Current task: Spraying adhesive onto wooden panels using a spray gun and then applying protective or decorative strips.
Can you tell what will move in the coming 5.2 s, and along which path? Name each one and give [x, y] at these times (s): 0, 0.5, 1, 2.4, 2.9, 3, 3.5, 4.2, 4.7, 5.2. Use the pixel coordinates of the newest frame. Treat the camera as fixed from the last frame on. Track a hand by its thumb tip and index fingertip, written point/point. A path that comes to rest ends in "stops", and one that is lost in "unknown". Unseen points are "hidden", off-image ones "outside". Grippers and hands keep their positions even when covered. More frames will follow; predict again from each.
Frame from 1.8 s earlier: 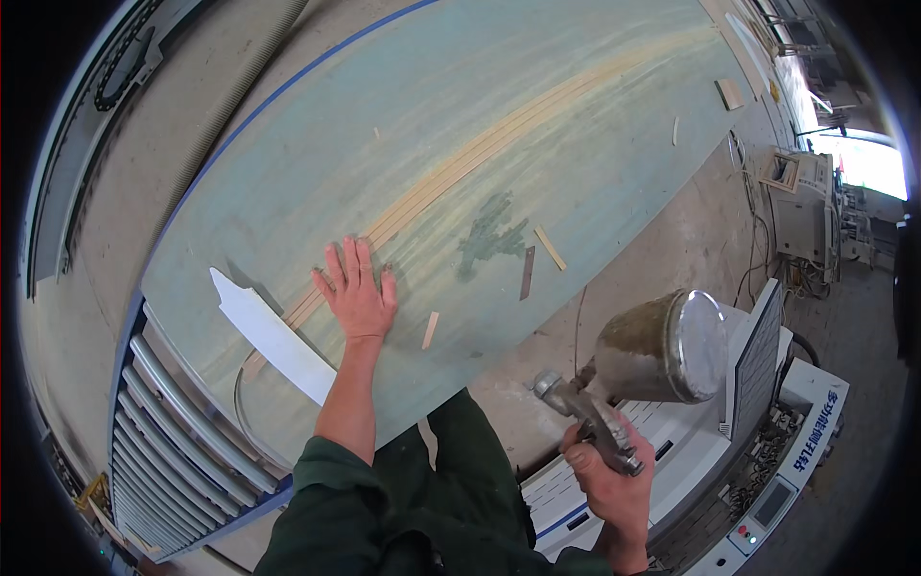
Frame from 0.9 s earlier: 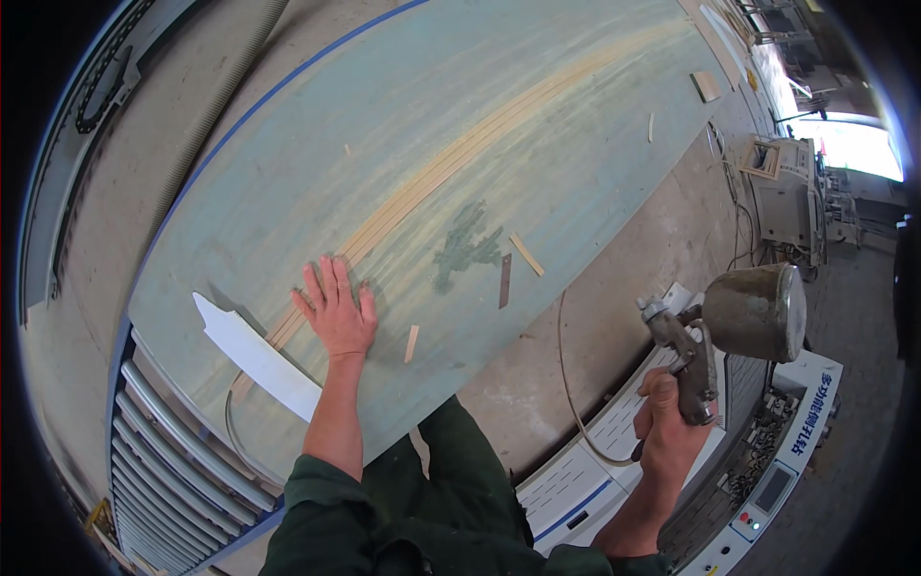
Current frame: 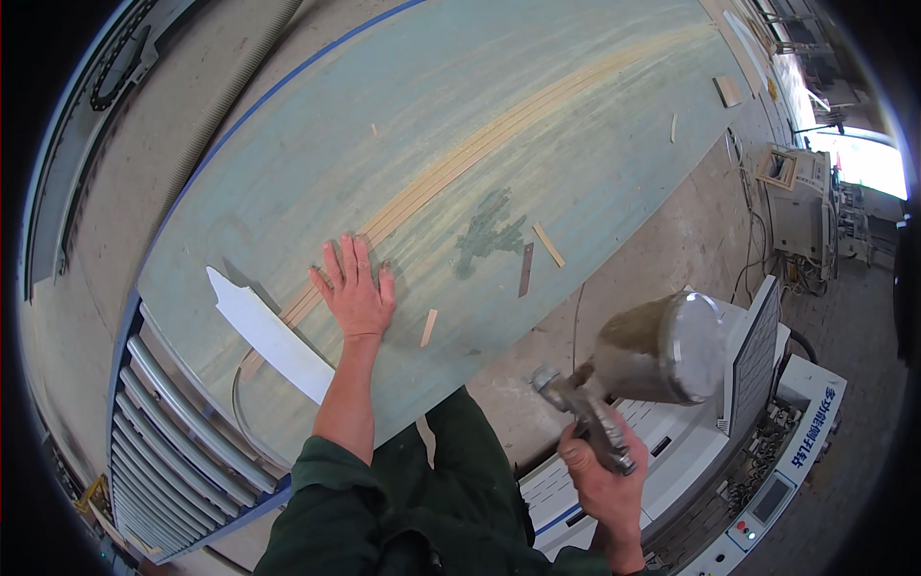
metal spray gun with cup: [630, 367] [706, 335] [715, 344] [595, 419] [563, 426] [582, 411] [522, 438] [478, 458] [567, 446] [520, 459]
right hand: [556, 451]/[576, 404] [656, 385]/[643, 393] [664, 389]/[651, 397] [537, 470]/[539, 464] [503, 462]/[510, 458] [521, 443]/[524, 443] [468, 478]/[484, 479] [426, 500]/[447, 497] [504, 468]/[509, 469] [459, 494]/[477, 488]

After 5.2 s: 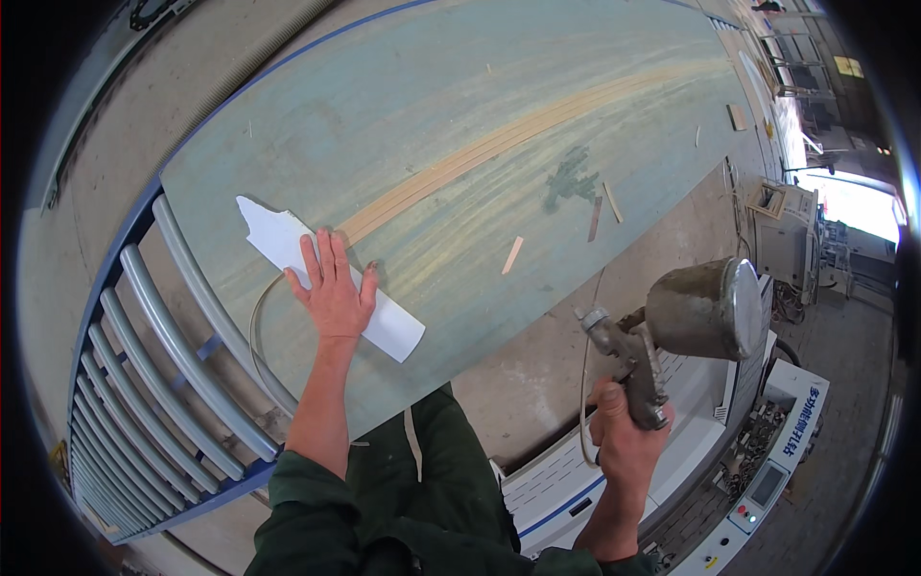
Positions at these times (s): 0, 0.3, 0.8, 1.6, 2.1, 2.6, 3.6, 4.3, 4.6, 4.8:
metal spray gun with cup: [668, 328] [618, 350] [657, 323] [715, 318] [631, 355] [728, 330] [631, 359] [689, 347] [609, 365] [656, 354]
right hand: [612, 379]/[605, 389] [550, 422]/[563, 395] [600, 379]/[597, 389] [668, 350]/[653, 367] [572, 427]/[581, 393] [677, 359]/[658, 377] [561, 432]/[573, 400] [635, 394]/[625, 401] [562, 433]/[558, 433] [600, 410]/[592, 423]

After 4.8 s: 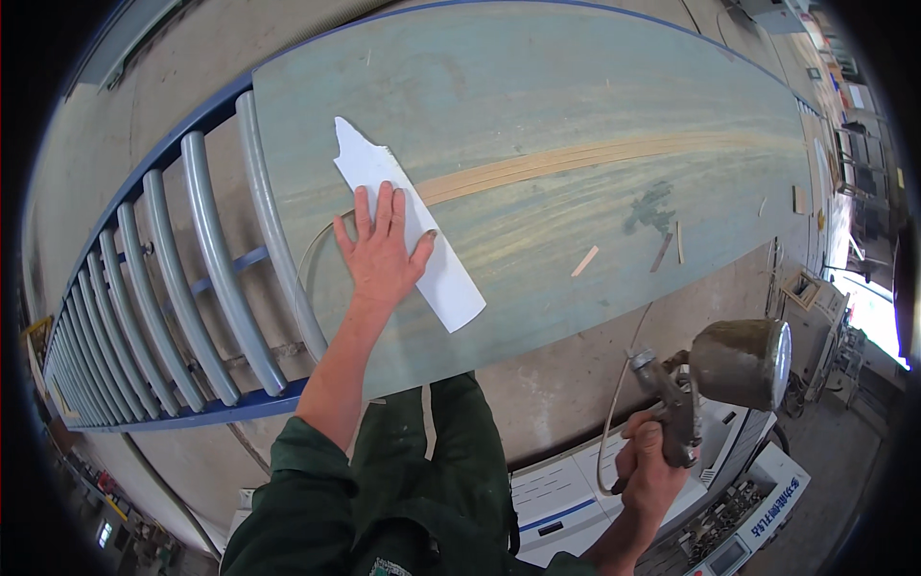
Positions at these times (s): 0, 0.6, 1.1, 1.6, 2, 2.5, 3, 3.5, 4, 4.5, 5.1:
metal spray gun with cup: [708, 377] [685, 354] [636, 328] [658, 301] [503, 182] [549, 196] [499, 127] [445, 121] [439, 123] [447, 123] [434, 129]
white sheet with pointed end: [407, 228] [409, 224] [344, 237] [314, 251] [307, 260] [311, 229] [323, 224] [306, 219] stops
left hand: [429, 238]/[401, 191] [436, 235]/[413, 189] [358, 244]/[350, 199] [330, 260]/[325, 224] [343, 279]/[293, 251] [346, 270]/[299, 233] [349, 250]/[315, 218] [335, 239]/[297, 212] stops
right hand: [651, 417]/[632, 432] [622, 396]/[610, 397] [577, 375]/[570, 379] [593, 336]/[580, 340] [458, 236]/[468, 232] [489, 247]/[498, 249] [456, 169]/[458, 178] [416, 166]/[418, 173] [413, 165]/[413, 171] [415, 167]/[425, 173] [398, 179]/[417, 170]

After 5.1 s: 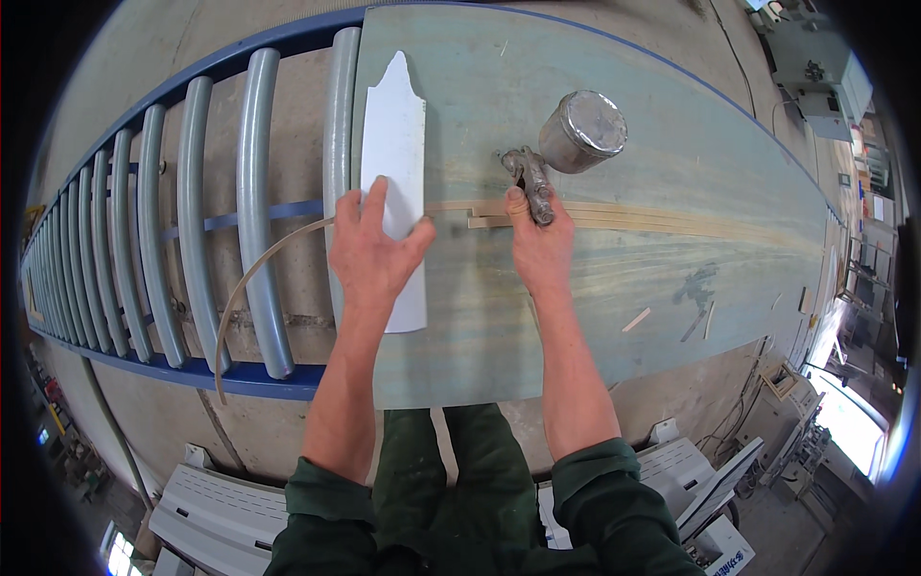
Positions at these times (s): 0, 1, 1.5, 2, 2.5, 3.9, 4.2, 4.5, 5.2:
metal spray gun with cup: [558, 151] [667, 301] [654, 424] [616, 460] [601, 274] [543, 173] [538, 169] stops
white sheet with pointed end: [394, 194] [429, 216] [443, 220] [444, 221] [429, 223] [435, 221] [433, 216] [439, 217] [445, 222]
left hand: [421, 227]/[383, 182] [432, 248]/[431, 218] [438, 244]/[440, 219] [450, 234]/[475, 203] [451, 213]/[458, 199] [390, 234]/[375, 200] [448, 292]/[430, 235] [457, 270]/[432, 213] [445, 261]/[454, 217]
right hand: [510, 188]/[520, 184] [625, 339]/[615, 315] [604, 450]/[589, 429] [558, 493]/[540, 471] [557, 298]/[533, 283] [501, 192]/[489, 189] stops

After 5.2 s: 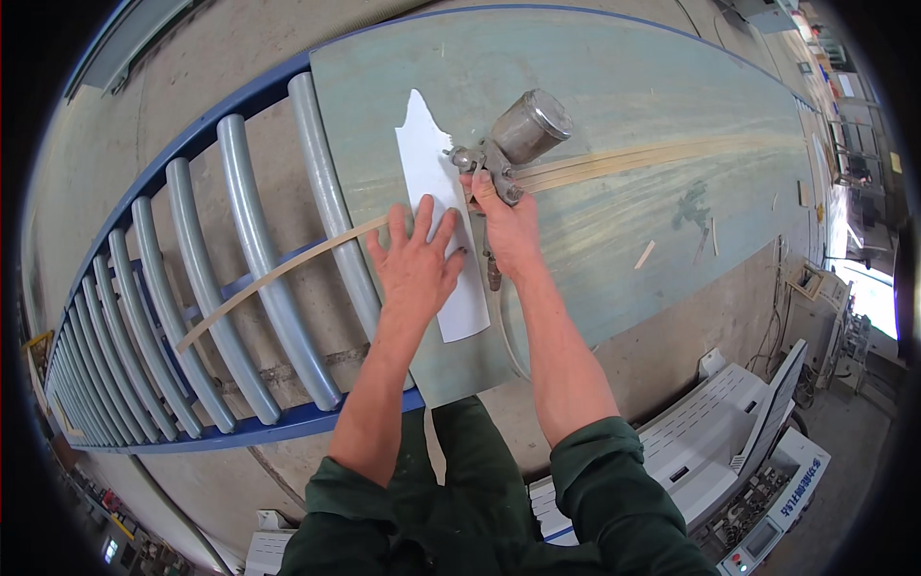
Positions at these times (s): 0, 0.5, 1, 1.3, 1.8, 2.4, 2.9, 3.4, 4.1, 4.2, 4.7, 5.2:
metal spray gun with cup: [507, 144] [696, 323] [644, 348] [698, 351] [766, 358] [712, 354] [673, 350] [742, 348] [718, 365] [704, 370] [681, 382] [749, 392]
right hand: [481, 173]/[470, 178] [650, 364]/[628, 370] [579, 427]/[587, 389] [645, 406]/[625, 418] [723, 384]/[694, 401] [660, 403]/[637, 413] [615, 421]/[606, 417] [695, 386]/[669, 405] [669, 410]/[643, 424] [652, 421]/[631, 429] [611, 445]/[617, 413] [699, 418]/[672, 431]

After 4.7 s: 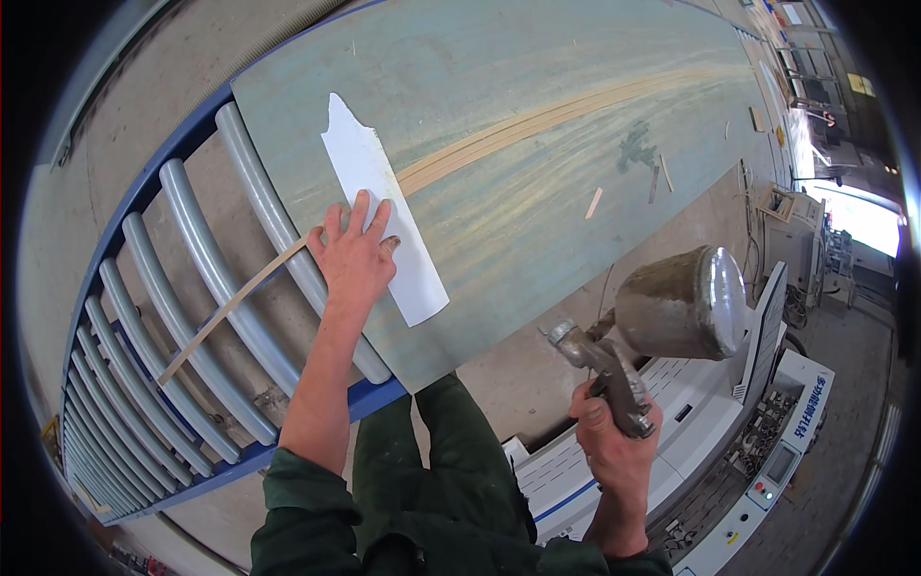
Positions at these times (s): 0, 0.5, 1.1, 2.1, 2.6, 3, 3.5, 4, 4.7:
metal spray gun with cup: [643, 325] [721, 325] [638, 338] [684, 338] [720, 326] [680, 303] [637, 304] [673, 328] [689, 330]
white sheet with pointed end: [381, 212] [381, 212] [381, 212] [381, 212] [370, 212] [342, 209] [307, 237] [276, 308] [438, 362]
right hand: [580, 402]/[585, 368] [670, 360]/[648, 377] [579, 416]/[590, 369] [641, 394]/[626, 397] [676, 371]/[653, 380] [641, 356]/[630, 368] [594, 369]/[586, 383] [618, 393]/[608, 409] [622, 410]/[617, 424]

